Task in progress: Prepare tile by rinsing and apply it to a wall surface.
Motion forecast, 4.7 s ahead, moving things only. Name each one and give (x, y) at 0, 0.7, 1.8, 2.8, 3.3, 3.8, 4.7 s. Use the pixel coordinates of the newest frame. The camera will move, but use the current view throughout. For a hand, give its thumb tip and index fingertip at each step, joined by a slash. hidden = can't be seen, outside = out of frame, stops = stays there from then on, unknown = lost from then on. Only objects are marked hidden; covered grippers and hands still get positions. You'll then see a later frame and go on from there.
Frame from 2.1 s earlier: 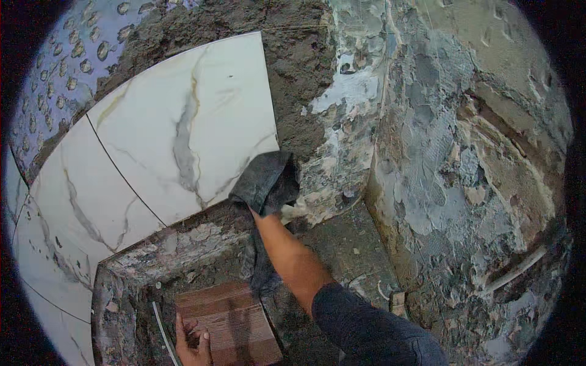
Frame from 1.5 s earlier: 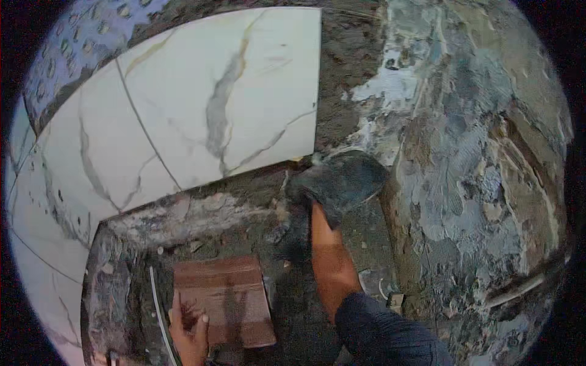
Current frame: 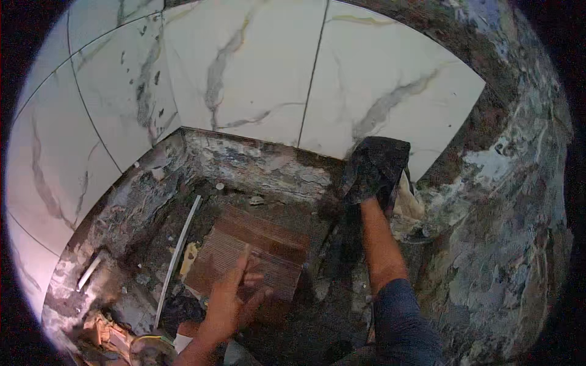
dark grey and beige rag: hidden (320, 171) (343, 250) (279, 247) (269, 248) stops
large white marble-pattern tile: (389, 96) (389, 96) (389, 96) (389, 96) (395, 93) (391, 95) (374, 92)
left hand: (264, 290)/(242, 247) (266, 290)/(249, 244) (278, 281)/(268, 240) (319, 222)/(309, 217) (343, 168)/(346, 174) (344, 172)/(347, 176) (351, 170)/(350, 173)

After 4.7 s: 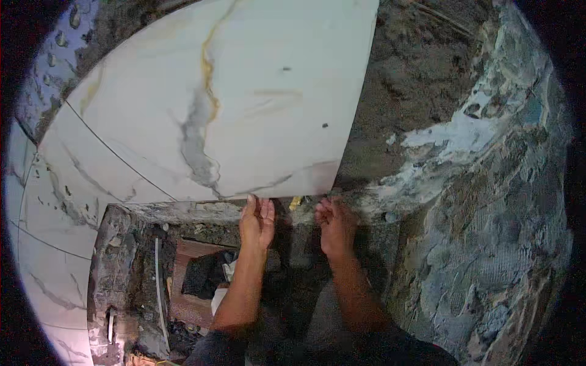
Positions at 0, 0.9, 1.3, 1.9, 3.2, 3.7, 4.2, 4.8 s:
large white marble-pattern tile: (220, 105) (216, 109) (207, 116) (211, 115) (223, 110) (223, 133) (208, 136) (211, 131)
small yellow tile wedge: (296, 202) (296, 202) (296, 202) (296, 202) (304, 203) (302, 200) (306, 199) (310, 197)
left hand: (249, 196)/(255, 195) (272, 191)/(276, 196) (275, 188)/(278, 193) (277, 189)/(280, 195) (302, 197)/(299, 198) (303, 203)/(305, 197) (307, 202)/(306, 200) (310, 200)/(308, 199)
right hand: (336, 200)/(330, 197) (357, 181)/(347, 191) (352, 180)/(343, 190) (360, 180)/(351, 185) (357, 183)/(349, 187) (350, 186)/(345, 192) (345, 184)/(339, 191) (343, 185)/(337, 189)

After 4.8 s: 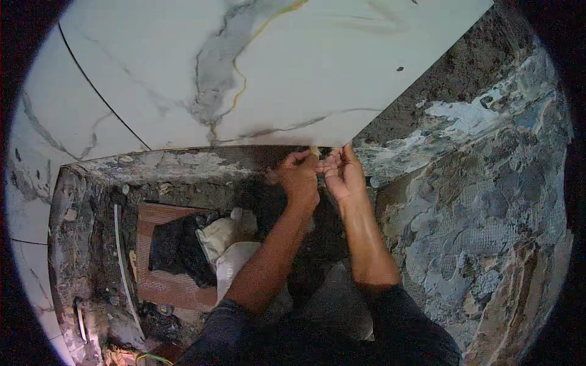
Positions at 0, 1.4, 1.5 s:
left hand: (312, 153)/(309, 153) (247, 140)/(227, 108) (252, 140)/(229, 107)
right hand: (347, 142)/(340, 146) (303, 215)/(307, 200) (308, 214)/(312, 200)

